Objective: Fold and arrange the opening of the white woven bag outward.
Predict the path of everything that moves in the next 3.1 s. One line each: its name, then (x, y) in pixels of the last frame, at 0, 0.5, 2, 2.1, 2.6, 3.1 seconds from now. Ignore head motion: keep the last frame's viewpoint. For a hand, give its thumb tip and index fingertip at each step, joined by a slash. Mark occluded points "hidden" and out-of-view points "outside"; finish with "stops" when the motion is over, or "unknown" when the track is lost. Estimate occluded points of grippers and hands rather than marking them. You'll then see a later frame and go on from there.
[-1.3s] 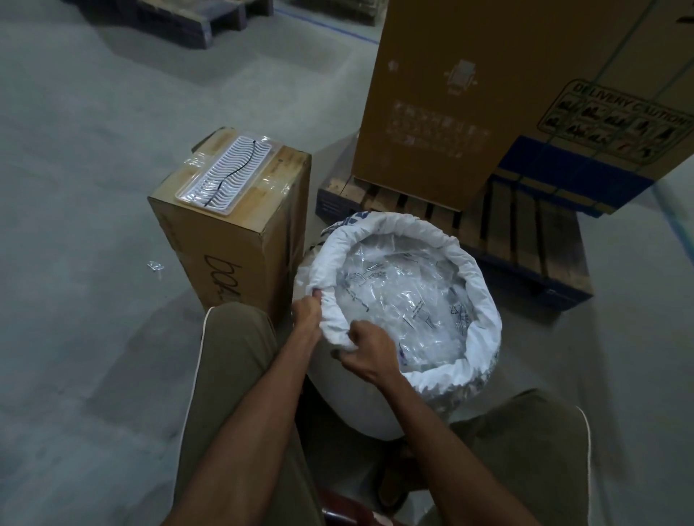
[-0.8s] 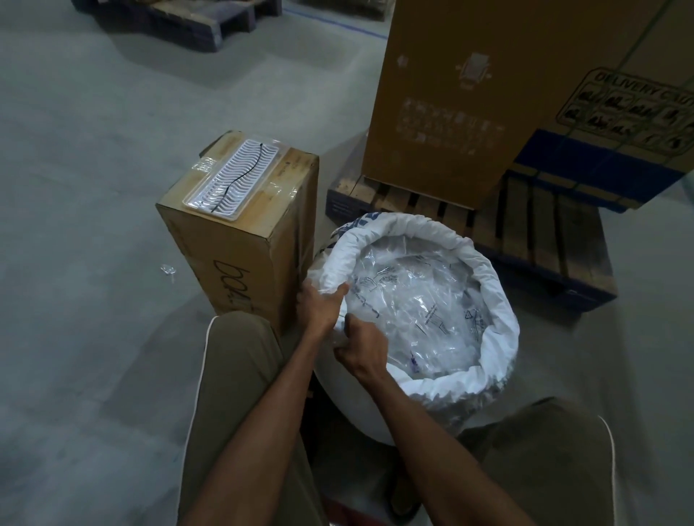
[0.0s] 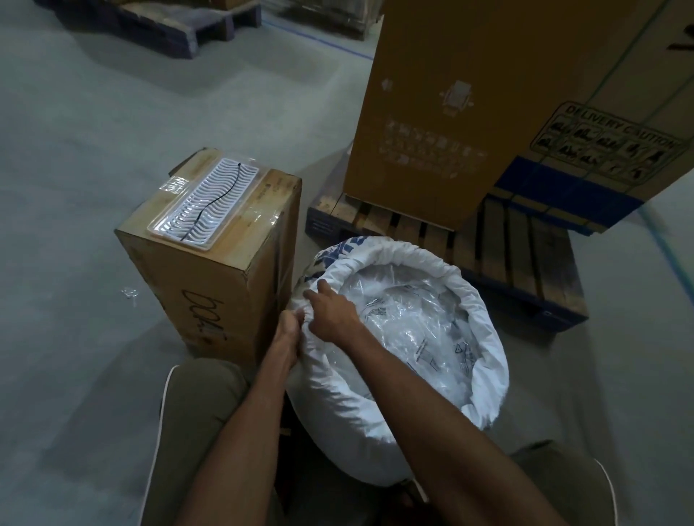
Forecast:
white woven bag: (397, 352) (396, 350) (398, 336) (397, 335) (396, 331) (398, 337)
right hand: (310, 316)/(308, 291) (330, 303)/(310, 275) (348, 254)/(352, 253) (365, 254)/(367, 249) (376, 234)/(374, 237) (403, 234)/(407, 253)

